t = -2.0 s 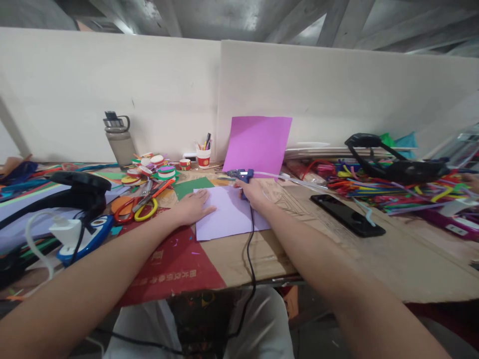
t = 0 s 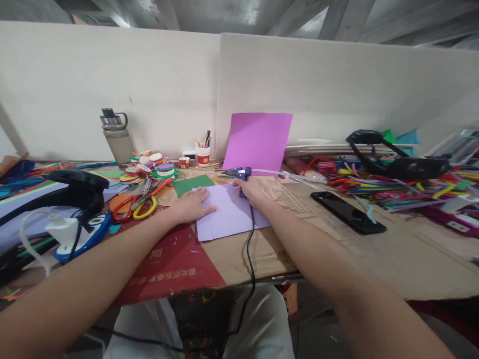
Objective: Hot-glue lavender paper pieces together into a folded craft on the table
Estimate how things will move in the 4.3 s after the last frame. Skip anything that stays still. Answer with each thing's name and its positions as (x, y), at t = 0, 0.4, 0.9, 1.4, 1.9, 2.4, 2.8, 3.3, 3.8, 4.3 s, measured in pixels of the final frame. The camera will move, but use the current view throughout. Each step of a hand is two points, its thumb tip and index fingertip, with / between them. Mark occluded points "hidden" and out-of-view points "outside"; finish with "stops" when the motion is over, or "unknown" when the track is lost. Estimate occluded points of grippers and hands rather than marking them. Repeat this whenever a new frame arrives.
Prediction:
left hand: (216, 208)/(209, 193) (216, 210)/(210, 192) (208, 199)/(205, 187) (214, 205)/(205, 190) (206, 193)/(201, 193) (210, 200)/(202, 187) (210, 202)/(202, 188) (210, 204)/(202, 189) (211, 204)/(204, 189) (205, 203)/(201, 201)

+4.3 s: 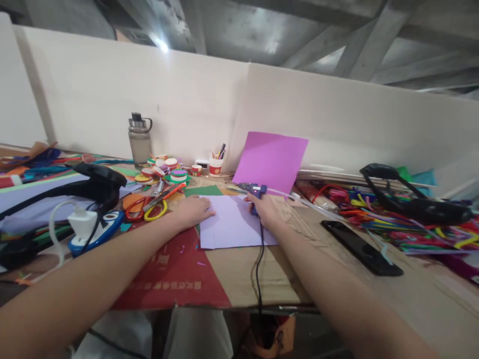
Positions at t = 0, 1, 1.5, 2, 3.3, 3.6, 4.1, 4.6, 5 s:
blue hot glue gun: (256, 189) (251, 187) (249, 191) (246, 193) (229, 210) (222, 212) (228, 211) stops
left hand: (214, 213)/(209, 210) (211, 239)/(223, 222) (214, 216)/(218, 215) (211, 211)/(209, 212) (211, 206)/(199, 216) stops
right hand: (247, 194)/(245, 199) (243, 191)/(242, 196) (240, 196)/(239, 201) (238, 199)/(237, 206) (227, 220)/(230, 215) (220, 222)/(223, 217) (227, 219)/(232, 216) stops

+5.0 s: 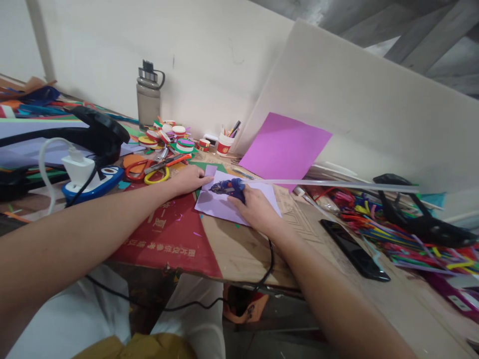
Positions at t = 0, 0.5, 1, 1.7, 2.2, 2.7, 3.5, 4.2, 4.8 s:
blue hot glue gun: (231, 187) (226, 189) (225, 188) (248, 180) (249, 180) (251, 180) (262, 177) (252, 179) (251, 179)
left hand: (213, 178)/(200, 187) (215, 179)/(201, 187) (215, 178)/(201, 187) (213, 189)/(208, 189) (209, 198)/(211, 197) (208, 204)/(209, 204) (207, 198)/(211, 199) (207, 197)/(212, 198) (203, 196)/(214, 196)
right hand: (229, 196)/(234, 193) (224, 197)/(228, 194) (223, 196)/(228, 193) (245, 188)/(246, 196) (245, 185)/(247, 191) (247, 185)/(247, 191) (254, 180)/(251, 187) (245, 183)/(242, 191) (245, 184)/(242, 191)

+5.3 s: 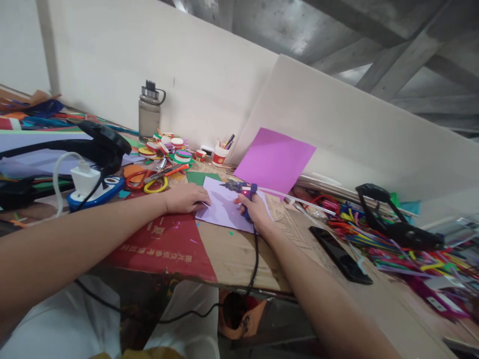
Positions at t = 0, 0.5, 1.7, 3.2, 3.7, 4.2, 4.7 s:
blue hot glue gun: (245, 188) (245, 188) (246, 187) (222, 197) (227, 197) stops
left hand: (203, 206)/(210, 208) (202, 205)/(213, 205) (204, 198)/(207, 198) (208, 187)/(197, 192) stops
right hand: (239, 193)/(237, 200) (239, 193)/(237, 200) (239, 193)/(237, 198) (219, 203)/(223, 199) (224, 204)/(227, 200) stops

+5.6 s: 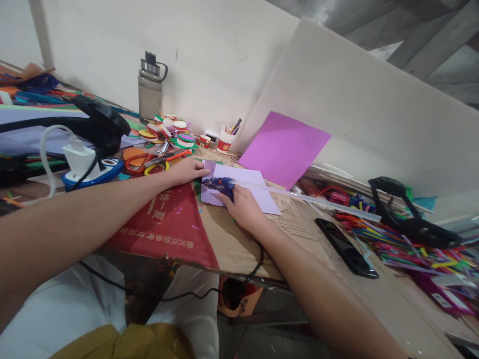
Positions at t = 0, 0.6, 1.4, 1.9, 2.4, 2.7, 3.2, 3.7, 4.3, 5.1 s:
blue hot glue gun: (222, 185) (221, 186) (221, 187) (222, 186) (226, 186) (231, 184) (247, 177) (246, 178) (244, 177) (241, 177)
left hand: (212, 173)/(198, 178) (213, 172)/(201, 179) (212, 172)/(203, 179) (212, 172)/(202, 180) (212, 172)/(199, 178) (211, 172)/(198, 178) (204, 190)/(206, 191) (203, 192)/(212, 193) (205, 192)/(206, 193) (204, 187)/(207, 188)
right hand: (219, 192)/(223, 190) (218, 193)/(222, 188) (220, 194)/(224, 190) (220, 194)/(223, 190) (223, 193)/(226, 190) (229, 192)/(232, 189) (242, 184)/(241, 187) (241, 184)/(240, 186) (239, 184)/(239, 188) (236, 184)/(235, 186)

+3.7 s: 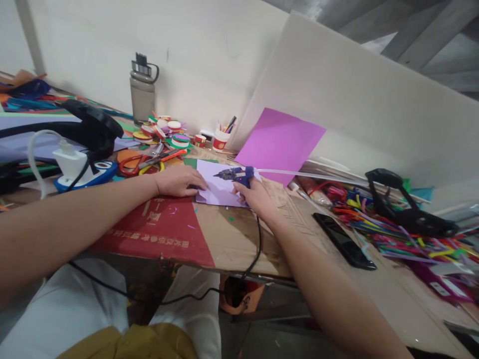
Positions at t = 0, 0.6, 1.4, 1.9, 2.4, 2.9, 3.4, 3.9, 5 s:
left hand: (198, 192)/(208, 192) (200, 191)/(202, 192) (200, 187)/(203, 188) (201, 186)/(204, 187) (201, 186)/(206, 186) (203, 186)/(198, 185) (201, 184)/(201, 184) (200, 184)/(205, 186) (198, 185)/(211, 188)

